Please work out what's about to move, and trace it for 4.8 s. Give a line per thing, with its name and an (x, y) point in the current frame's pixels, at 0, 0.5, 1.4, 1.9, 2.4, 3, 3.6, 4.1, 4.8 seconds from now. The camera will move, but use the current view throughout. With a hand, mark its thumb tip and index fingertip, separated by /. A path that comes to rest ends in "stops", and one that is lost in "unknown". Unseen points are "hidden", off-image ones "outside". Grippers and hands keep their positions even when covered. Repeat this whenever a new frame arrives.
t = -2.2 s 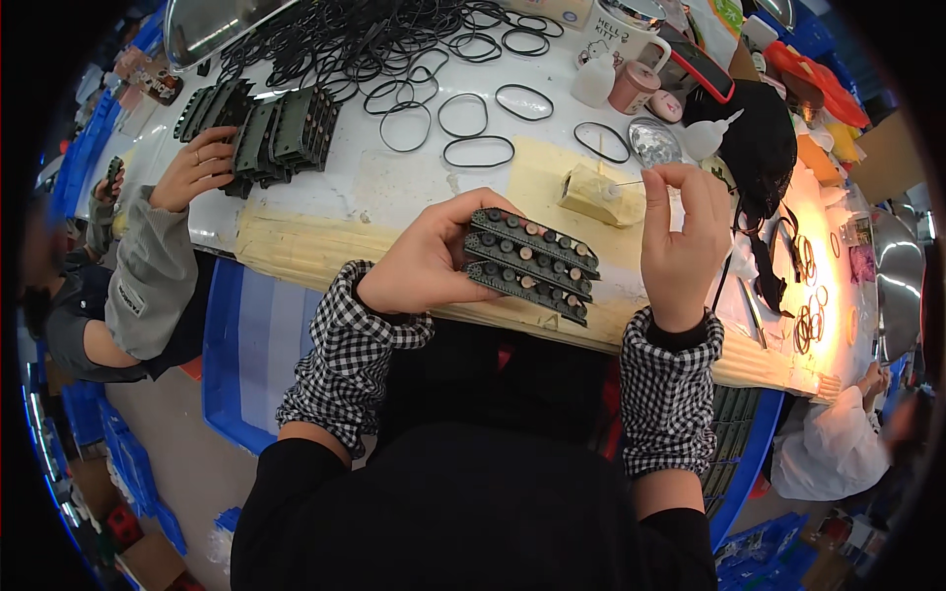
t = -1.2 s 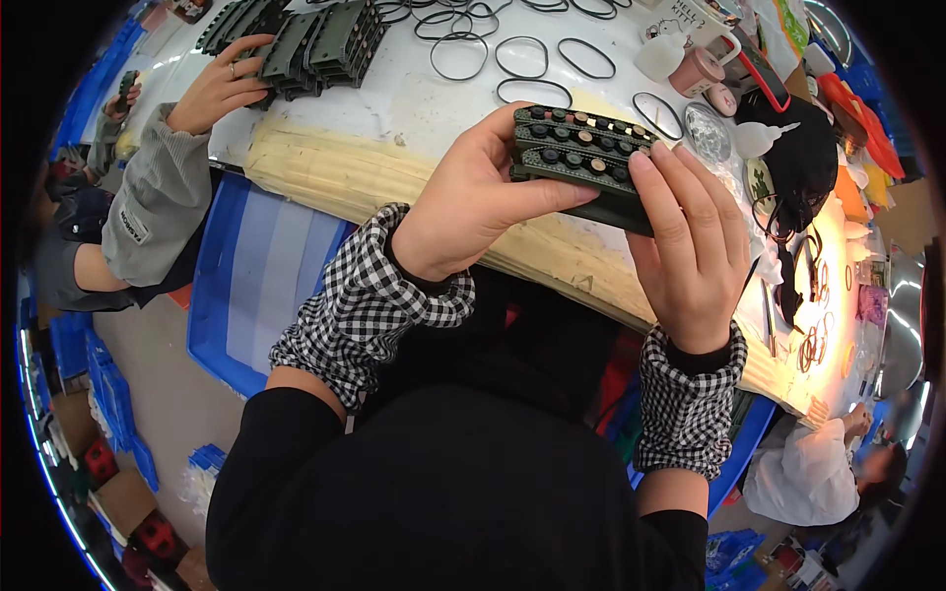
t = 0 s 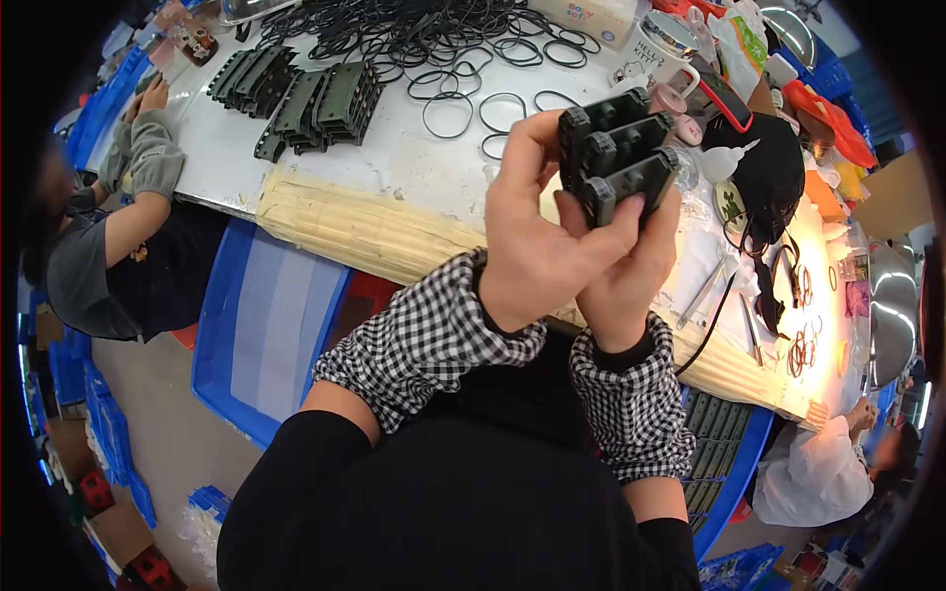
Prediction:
stack of green toy tank chassis: (616, 157) (557, 179) (561, 181) (571, 224) (575, 231) (552, 206) stops
thin metal applicator needle: (639, 185) (639, 185) (639, 185) (639, 185) (639, 185) (639, 185) (644, 193) (657, 183) (661, 183)
left hand: (631, 211)/(583, 123) (561, 172)/(558, 157) (558, 223)/(557, 131) (545, 255)/(565, 120) (550, 275)/(566, 184) (540, 238)/(546, 159) (535, 235)/(545, 159) (537, 241)/(548, 167) (538, 235)/(549, 169)
right hand: (564, 206)/(641, 155) (564, 236)/(607, 176) (622, 246)/(653, 153) (599, 259)/(611, 187) (594, 267)/(611, 188) (639, 239)/(685, 170) (647, 193)/(655, 188) (688, 185)/(677, 188) (675, 180)/(679, 185)

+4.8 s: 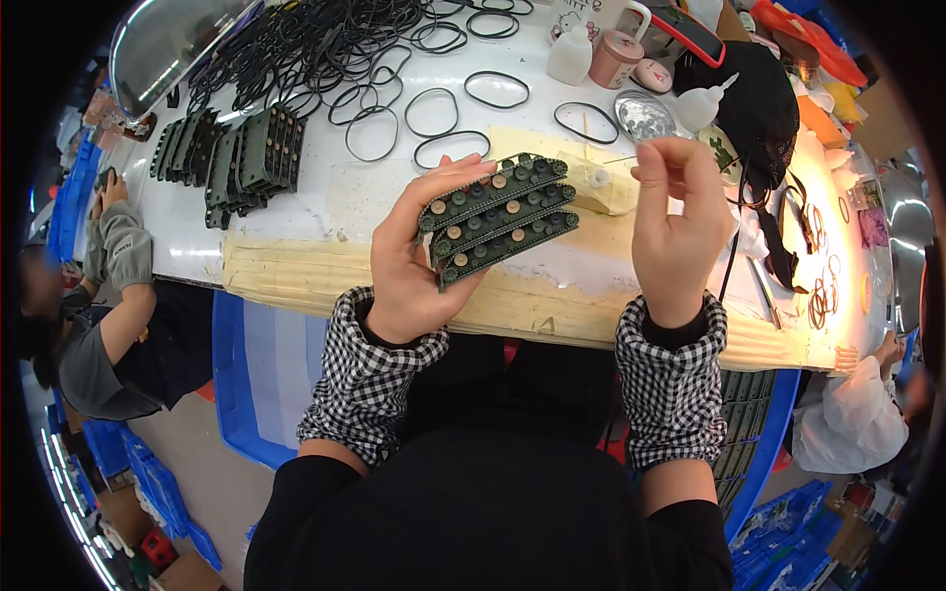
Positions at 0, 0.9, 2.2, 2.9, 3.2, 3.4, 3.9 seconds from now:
thin metal applicator needle: (621, 160) (618, 178) (612, 177) (594, 160) (595, 159) (630, 155) (602, 174)
left hand: (491, 249)/(480, 176) (487, 246)/(478, 172) (485, 237)/(464, 163) unknown
right hand: (641, 148)/(648, 152) (660, 166)/(647, 170) (634, 163)/(642, 163) (633, 151)/(626, 148) (644, 150)/(633, 149) (658, 148)/(666, 160) (640, 168)/(634, 168)

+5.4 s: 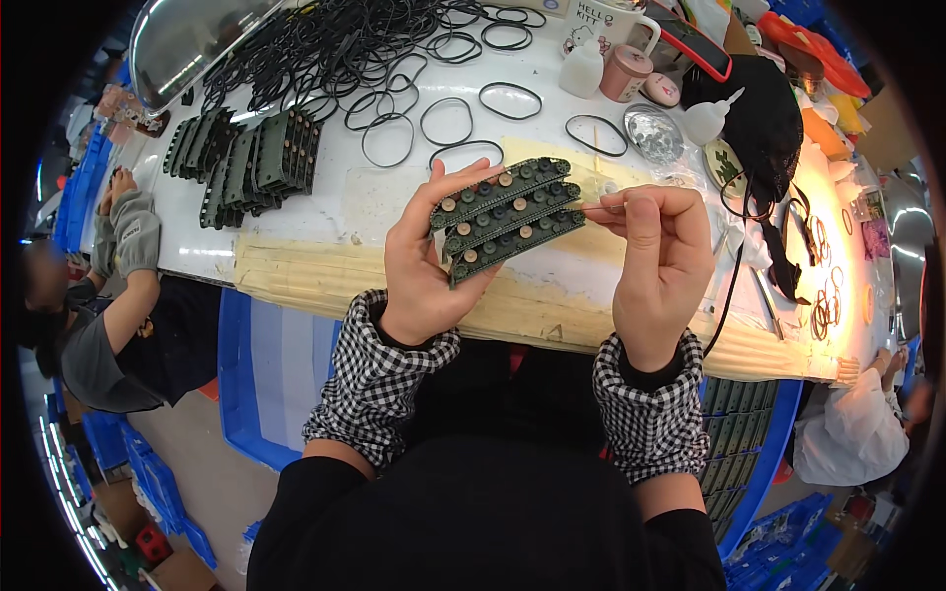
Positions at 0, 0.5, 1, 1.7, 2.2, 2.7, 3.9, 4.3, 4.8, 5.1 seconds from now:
thin metal applicator needle: (600, 207) (622, 187) (584, 176) (638, 166) (591, 193) (580, 185) (579, 200) (637, 177) (562, 185) (572, 183)
right hand: (631, 198)/(629, 199) (641, 180)/(650, 184) (600, 165)/(601, 165) (665, 161)/(671, 175) (610, 184)/(607, 183) (595, 183)/(596, 182) (594, 203)/(593, 196) (667, 173)/(673, 174) (574, 179)/(583, 181) (553, 179)/(558, 183)

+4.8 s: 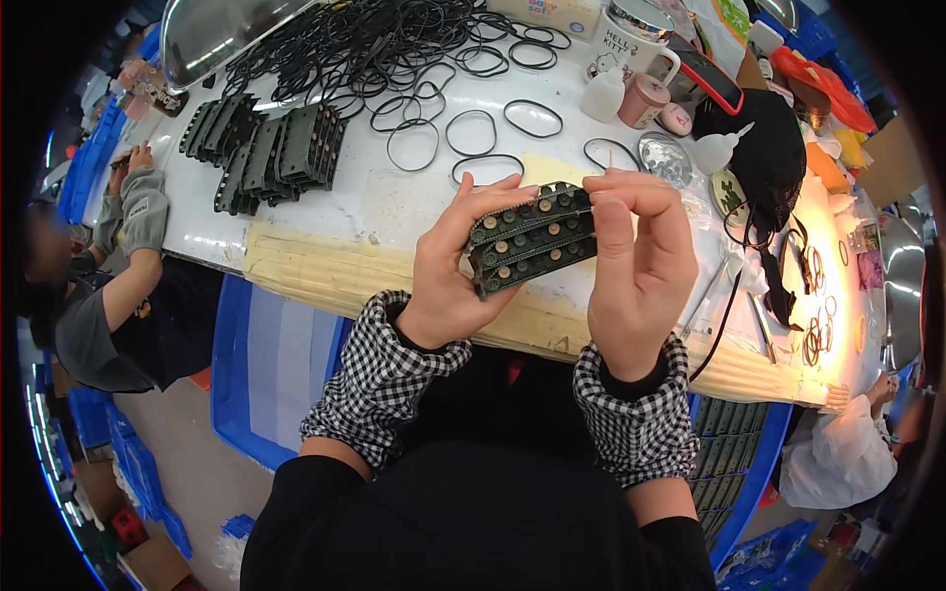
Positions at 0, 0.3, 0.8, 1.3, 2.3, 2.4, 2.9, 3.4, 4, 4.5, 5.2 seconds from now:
thin metal applicator needle: (585, 204) (594, 203) (608, 201) (649, 206) (625, 206) (649, 198) (587, 222) (615, 214) (640, 207) (645, 205) (652, 201)
left hand: (526, 266)/(528, 200) (526, 268)/(531, 202) (527, 267)/(530, 200) (518, 259)/(519, 192) (518, 260)/(517, 188) (515, 258)/(512, 188) (518, 258)/(510, 184) (523, 258)/(515, 187) (513, 257)/(513, 185) (530, 269)/(537, 201) (524, 263)/(530, 197)
right hand: (597, 199)/(605, 202) (577, 198)/(581, 201) (629, 191)/(626, 192) (673, 207)/(683, 216) (650, 200)/(652, 202) (676, 196)/(682, 201) (596, 226)/(603, 224) (574, 224)/(584, 221) (660, 201)/(669, 209) (567, 204)/(575, 207) (676, 195)/(671, 203)

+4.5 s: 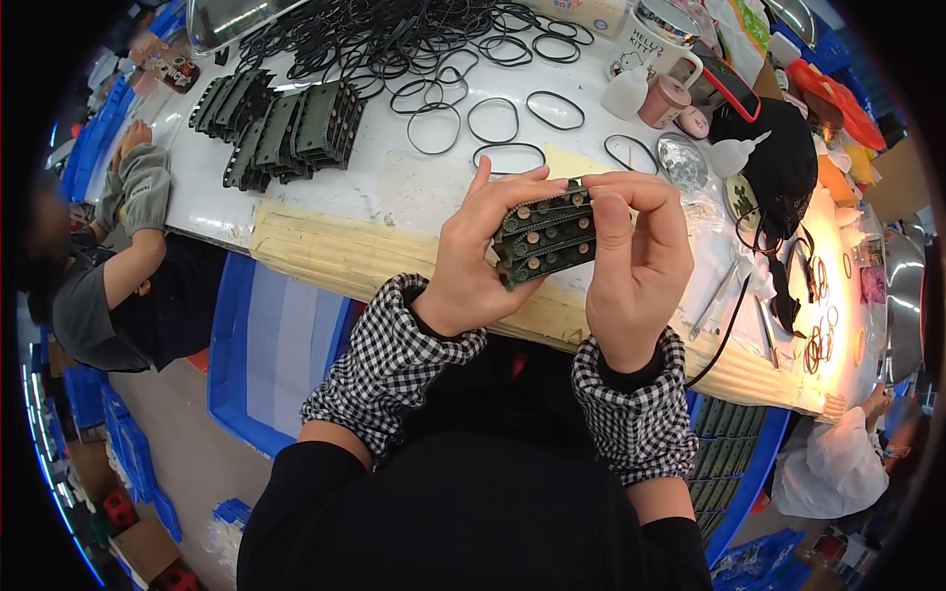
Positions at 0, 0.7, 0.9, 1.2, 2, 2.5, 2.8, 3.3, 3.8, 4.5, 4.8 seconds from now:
stack of green toy tank chassis: (550, 233) (558, 224) (551, 217) (555, 220) (553, 220) (550, 213) (546, 215) (546, 215) (541, 211) (470, 238) (432, 182)
thin metal applicator needle: (665, 203) (674, 200) (653, 209) (638, 221) (624, 211) (662, 215) (582, 223) (597, 217) (646, 207) (656, 207) (656, 207)
left hand: (548, 259)/(560, 192) (543, 253)/(553, 187) (532, 246)/(538, 177) (534, 248)/(540, 176) (535, 249)/(542, 180) (536, 242)/(533, 171) (545, 245)/(540, 174) (542, 244)/(539, 174) (536, 243)/(526, 171) (479, 233)/(493, 212) (389, 178)/(424, 174)
right hand: (593, 196)/(600, 200) (696, 195)/(691, 203) (679, 200)/(690, 205) (659, 213)/(664, 218) (636, 202)/(642, 205) (675, 213)/(682, 221) (588, 224)/(599, 223) (610, 219)/(615, 220) (660, 198)/(671, 200) (517, 246)/(486, 174) (441, 226)/(466, 153)

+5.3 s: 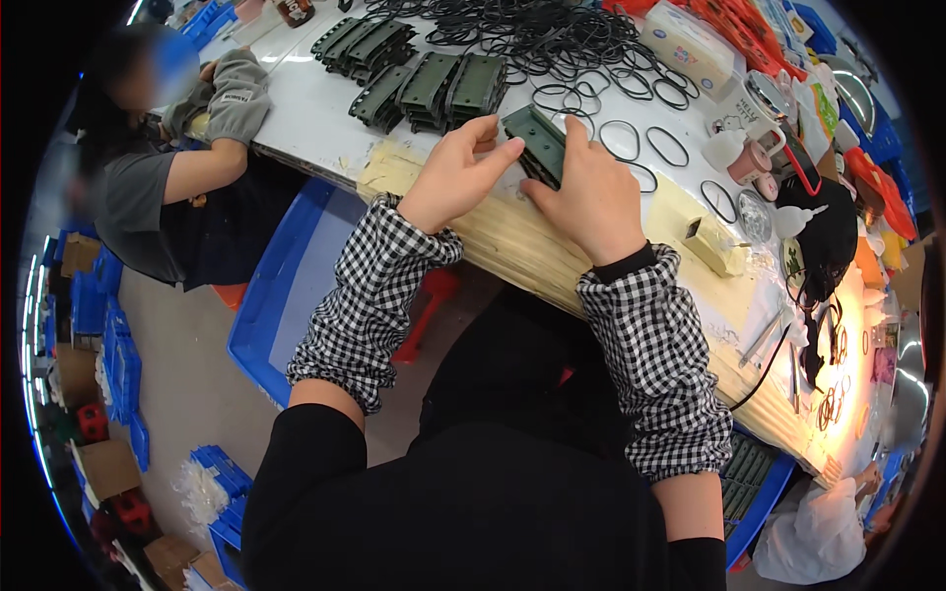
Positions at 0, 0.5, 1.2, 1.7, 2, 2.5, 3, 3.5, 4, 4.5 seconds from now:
stack of green toy tank chassis: (538, 145) (556, 158) stops
translucent white foam sheet: (318, 281) (346, 289) (351, 288) (298, 352) (340, 326) (363, 293) (347, 301) (344, 293) (464, 379) (616, 473)
left hand: (514, 141)/(506, 122) (316, 345)/(288, 347) (311, 345)/(304, 346) (285, 413)/(283, 412) (299, 381)/(288, 369) (314, 341)/(283, 329) (365, 310)/(344, 290) (348, 316)/(346, 305) (418, 429)/(447, 417) (537, 434)/(595, 426)
right hand: (536, 187)/(578, 130) (594, 276)/(604, 222) (592, 329)/(591, 300) (539, 363)/(531, 340) (540, 351)/(536, 331) (550, 352)/(549, 329) (883, 491)/(879, 440) (777, 394)/(761, 388) (477, 443)/(445, 367) (621, 454)/(638, 436)

